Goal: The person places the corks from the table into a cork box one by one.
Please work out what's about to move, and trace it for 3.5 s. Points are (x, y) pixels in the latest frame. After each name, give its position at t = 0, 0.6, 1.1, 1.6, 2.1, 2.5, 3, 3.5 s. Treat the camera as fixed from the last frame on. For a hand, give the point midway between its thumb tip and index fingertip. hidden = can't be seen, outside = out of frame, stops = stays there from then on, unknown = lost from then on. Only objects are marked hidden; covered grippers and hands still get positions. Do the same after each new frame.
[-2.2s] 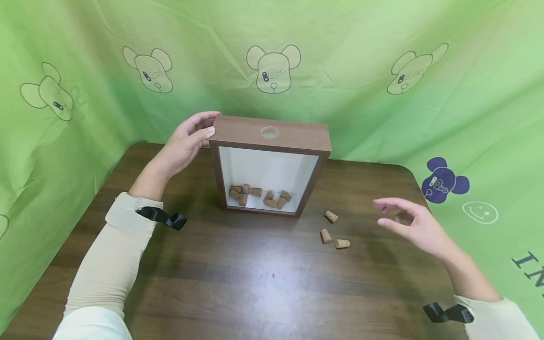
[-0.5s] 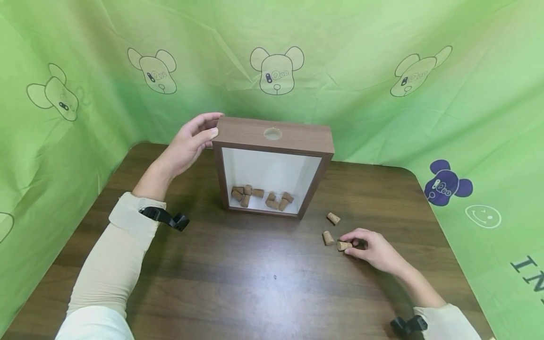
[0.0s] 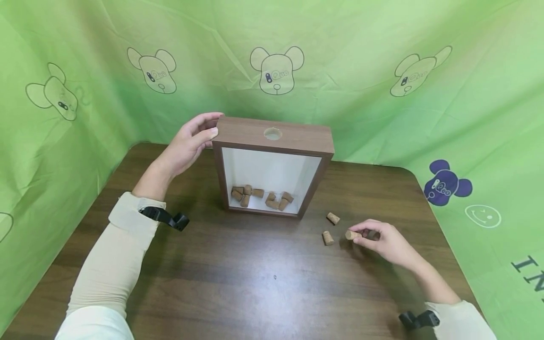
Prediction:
tan cork: (352, 235) (369, 193) (370, 159) (344, 137) (306, 123) (283, 122) (276, 120) (274, 135)
right hand: (365, 236) (385, 194) (384, 160) (360, 139) (321, 122) (297, 123) (291, 122) (293, 123)

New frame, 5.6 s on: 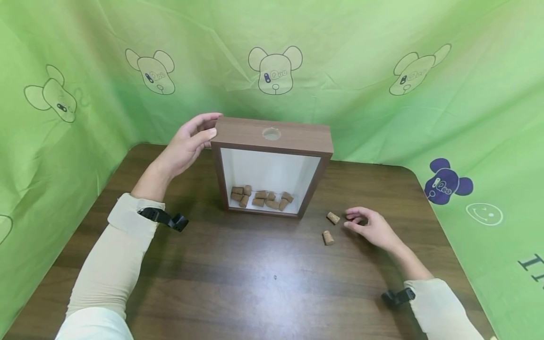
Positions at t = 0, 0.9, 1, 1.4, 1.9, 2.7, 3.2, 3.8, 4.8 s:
tan cork: (333, 218) (341, 215) (345, 211) (361, 201) (369, 186) (356, 152) (329, 119) (285, 117) (262, 182)
right hand: (359, 219) (352, 212) (357, 210) (372, 201) (381, 186) (370, 150) (342, 118) (299, 115) (295, 119)

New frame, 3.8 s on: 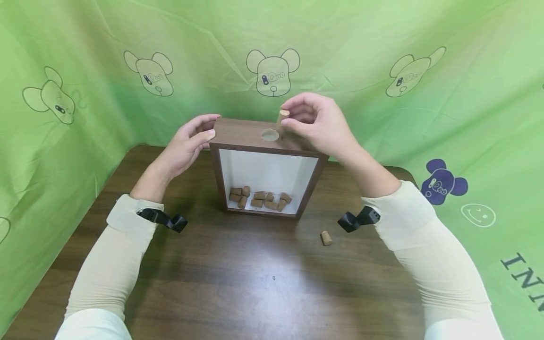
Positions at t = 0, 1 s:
tan cork: (282, 119) (260, 183)

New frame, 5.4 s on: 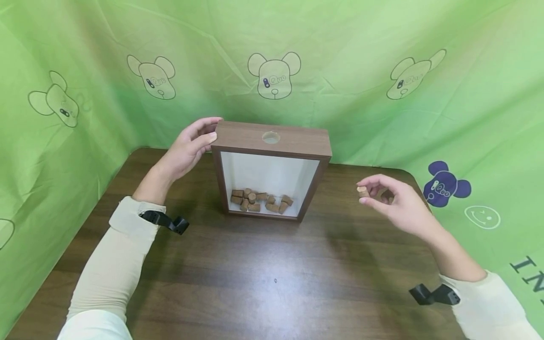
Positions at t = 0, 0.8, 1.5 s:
tan cork: (363, 192) (329, 159) (283, 128)
right hand: (374, 194) (343, 157) (295, 128)

